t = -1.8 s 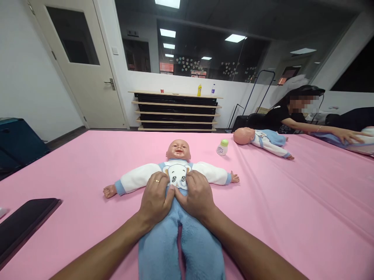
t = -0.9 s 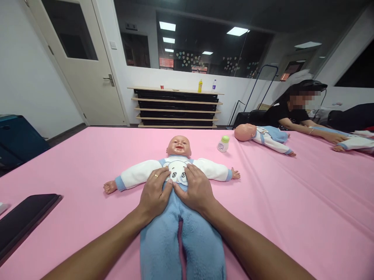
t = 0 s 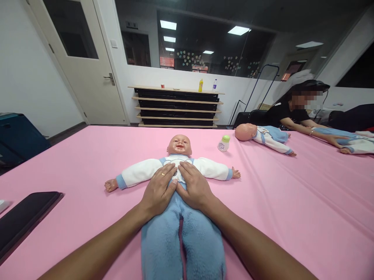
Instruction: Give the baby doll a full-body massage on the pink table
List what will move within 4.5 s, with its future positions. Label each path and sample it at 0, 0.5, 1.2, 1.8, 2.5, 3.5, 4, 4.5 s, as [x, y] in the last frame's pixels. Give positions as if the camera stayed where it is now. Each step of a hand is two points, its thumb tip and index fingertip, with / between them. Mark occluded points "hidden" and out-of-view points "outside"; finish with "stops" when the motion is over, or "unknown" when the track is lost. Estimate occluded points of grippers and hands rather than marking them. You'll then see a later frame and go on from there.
left hand: [175, 180]/[180, 168] [172, 180]/[174, 176] [175, 179]/[178, 166] [173, 183]/[176, 178] [173, 178]/[176, 167] [175, 183]/[182, 171] [171, 180]/[174, 172] [175, 186]/[181, 177]
right hand: [177, 182]/[177, 166] [178, 180]/[183, 176] [176, 182]/[178, 165] [176, 184]/[182, 181] [176, 183]/[182, 166] [177, 184]/[176, 169] [178, 181]/[183, 175] [177, 184]/[174, 177]

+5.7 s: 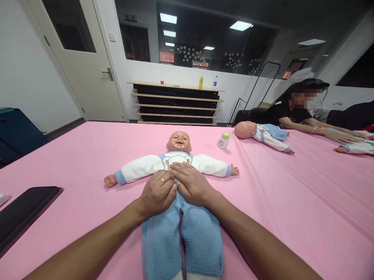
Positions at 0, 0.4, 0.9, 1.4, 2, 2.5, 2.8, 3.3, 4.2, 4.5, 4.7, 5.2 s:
left hand: [175, 186]/[176, 190] [180, 188]/[185, 176] [182, 175]/[184, 162] [174, 176]/[173, 170] [180, 191]/[188, 180] [178, 178]/[181, 165] [172, 175]/[173, 165] [174, 183]/[177, 180] [174, 176]/[175, 164] [173, 177]/[172, 165] [173, 180]/[175, 169] [177, 184]/[185, 173]
right hand: [177, 184]/[168, 171] [177, 183]/[185, 159] [178, 182]/[181, 160] [176, 186]/[171, 176] [178, 183]/[186, 160] [177, 182]/[188, 162] [174, 185]/[172, 175] [175, 185]/[176, 163] [175, 183]/[176, 173] [173, 185]/[171, 169] [174, 183]/[178, 162] [177, 183]/[186, 164]

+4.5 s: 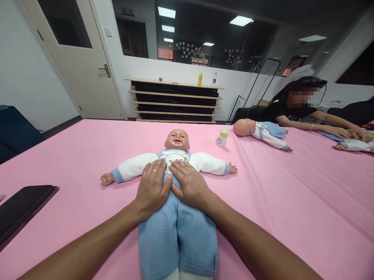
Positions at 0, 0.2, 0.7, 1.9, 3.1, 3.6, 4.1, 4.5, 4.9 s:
left hand: [170, 175]/[170, 163] [171, 178]/[172, 168] [175, 182]/[183, 171] [175, 186]/[183, 174] [171, 184]/[178, 177] [173, 182]/[180, 171] [169, 175]/[170, 166] [171, 182]/[176, 173] [174, 186]/[182, 174]
right hand: [171, 183]/[169, 167] [171, 181]/[175, 160] [175, 181]/[184, 162] [174, 182]/[186, 160] [173, 180]/[178, 162] [174, 181]/[178, 177] [171, 183]/[169, 173] [172, 180]/[180, 161] [174, 180]/[181, 171]

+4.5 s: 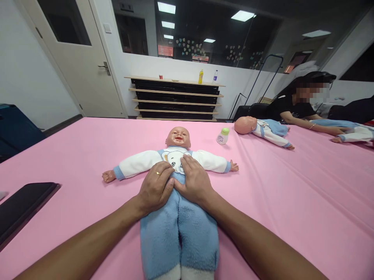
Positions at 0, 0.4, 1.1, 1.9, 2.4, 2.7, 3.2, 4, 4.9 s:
left hand: [172, 180]/[177, 171] [175, 183]/[183, 172] [170, 175]/[171, 163] [173, 177]/[179, 165] [171, 178]/[174, 173] [173, 182]/[180, 172] [175, 178]/[181, 166] [172, 181]/[178, 171] [171, 173]/[172, 161]
right hand: [173, 178]/[180, 159] [175, 177]/[182, 168] [173, 177]/[172, 163] [176, 178]/[175, 173] [172, 179]/[172, 162] [174, 176]/[184, 158] [176, 177]/[179, 172] [174, 177]/[179, 159] [174, 179]/[173, 168]

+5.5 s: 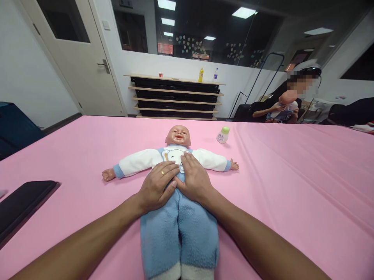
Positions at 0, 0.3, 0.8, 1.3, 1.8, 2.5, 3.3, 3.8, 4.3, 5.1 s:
left hand: [175, 183]/[183, 171] [175, 179]/[183, 166] [171, 174]/[172, 161] [174, 182]/[181, 170] [173, 174]/[179, 163] [173, 180]/[178, 174] [172, 173]/[175, 160] [172, 178]/[178, 168] [174, 177]/[181, 165] [171, 177]/[175, 159]
right hand: [175, 176]/[181, 156] [174, 175]/[186, 157] [174, 178]/[172, 168] [173, 176]/[182, 155] [174, 176]/[181, 162] [173, 178]/[174, 159] [175, 176]/[174, 167] [173, 178]/[172, 159] [174, 175]/[184, 156] [172, 178]/[168, 164]

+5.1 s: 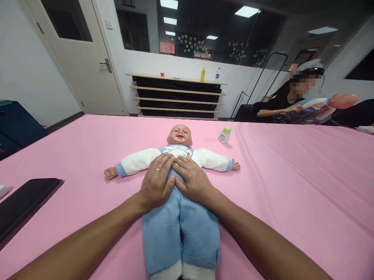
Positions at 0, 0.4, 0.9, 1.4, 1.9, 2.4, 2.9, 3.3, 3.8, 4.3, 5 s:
left hand: [173, 176]/[177, 159] [176, 182]/[184, 167] [178, 178]/[184, 163] [174, 173]/[176, 161] [179, 182]/[187, 165] [176, 174]/[181, 158] [174, 175]/[179, 158] [175, 181]/[184, 167] [174, 178]/[179, 163] stops
right hand: [174, 177]/[170, 163] [176, 175]/[183, 155] [178, 176]/[181, 158] [177, 175]/[176, 165] [175, 178]/[181, 157] [177, 176]/[175, 159] [174, 177]/[172, 160] [176, 174]/[182, 162] [174, 178]/[169, 167] [175, 174]/[181, 157] [173, 179]/[168, 167]

